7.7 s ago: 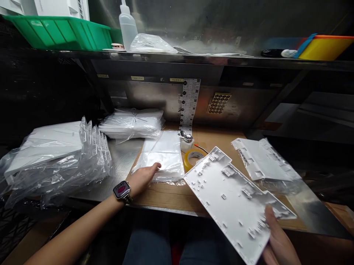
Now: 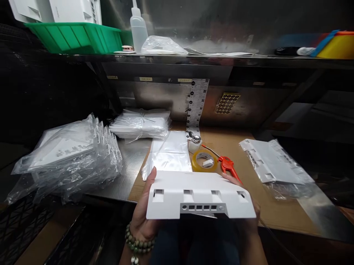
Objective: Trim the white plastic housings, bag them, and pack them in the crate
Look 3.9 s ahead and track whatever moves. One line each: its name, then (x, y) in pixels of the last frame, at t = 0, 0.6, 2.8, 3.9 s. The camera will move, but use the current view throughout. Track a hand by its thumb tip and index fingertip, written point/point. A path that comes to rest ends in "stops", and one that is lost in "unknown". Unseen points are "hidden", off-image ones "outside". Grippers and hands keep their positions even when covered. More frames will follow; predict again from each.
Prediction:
white plastic housing: (199, 194) (186, 193) (144, 184) (144, 181)
small white wipe: (208, 163) (208, 163) (206, 162) (201, 137)
left hand: (155, 168)/(188, 165) (153, 173)/(171, 168) (112, 180)/(124, 170) (111, 185)/(125, 173)
right hand: (229, 193)/(227, 179) (228, 190)/(226, 176) (206, 161)/(207, 159) (196, 137)/(202, 133)

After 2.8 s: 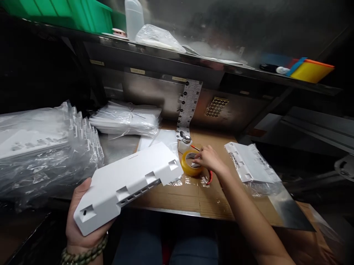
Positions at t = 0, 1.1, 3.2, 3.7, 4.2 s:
white plastic housing: (128, 184) (129, 181) hidden hidden (139, 194)
small white wipe: (195, 162) (191, 137) (184, 181) (190, 175) (172, 192)
right hand: (194, 161)/(196, 159) (186, 137)/(192, 133) (181, 179)/(180, 175) (188, 175)/(188, 170) (170, 190)/(169, 187)

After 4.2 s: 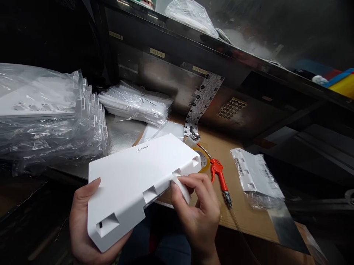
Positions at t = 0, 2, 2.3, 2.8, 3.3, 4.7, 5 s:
small white wipe: (181, 188) (183, 189) (182, 189) (183, 189) (189, 189) (156, 205) (145, 221)
right hand: (177, 186)/(177, 182) (178, 187)/(178, 184) (178, 186)/(177, 184) (179, 186)/(178, 183) (187, 186)/(188, 183) (156, 201)/(153, 197) (142, 216)/(139, 210)

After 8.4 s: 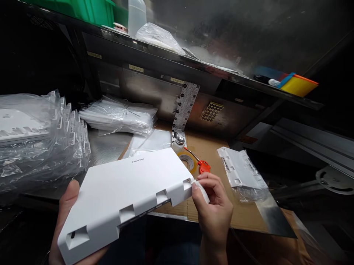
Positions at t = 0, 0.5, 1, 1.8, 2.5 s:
white plastic housing: (127, 197) (129, 196) (133, 192) (137, 188) (152, 191)
small white wipe: (201, 191) (202, 192) (219, 198) (211, 195) (204, 182)
left hand: (76, 190)/(108, 175) (79, 184)/(110, 167) (90, 180)/(118, 174) (91, 177)/(119, 170) (127, 188)/(128, 182)
right hand: (194, 183)/(196, 186) (195, 185)/(197, 188) (223, 188)/(217, 188) (210, 187)/(210, 187) (206, 181)/(204, 179)

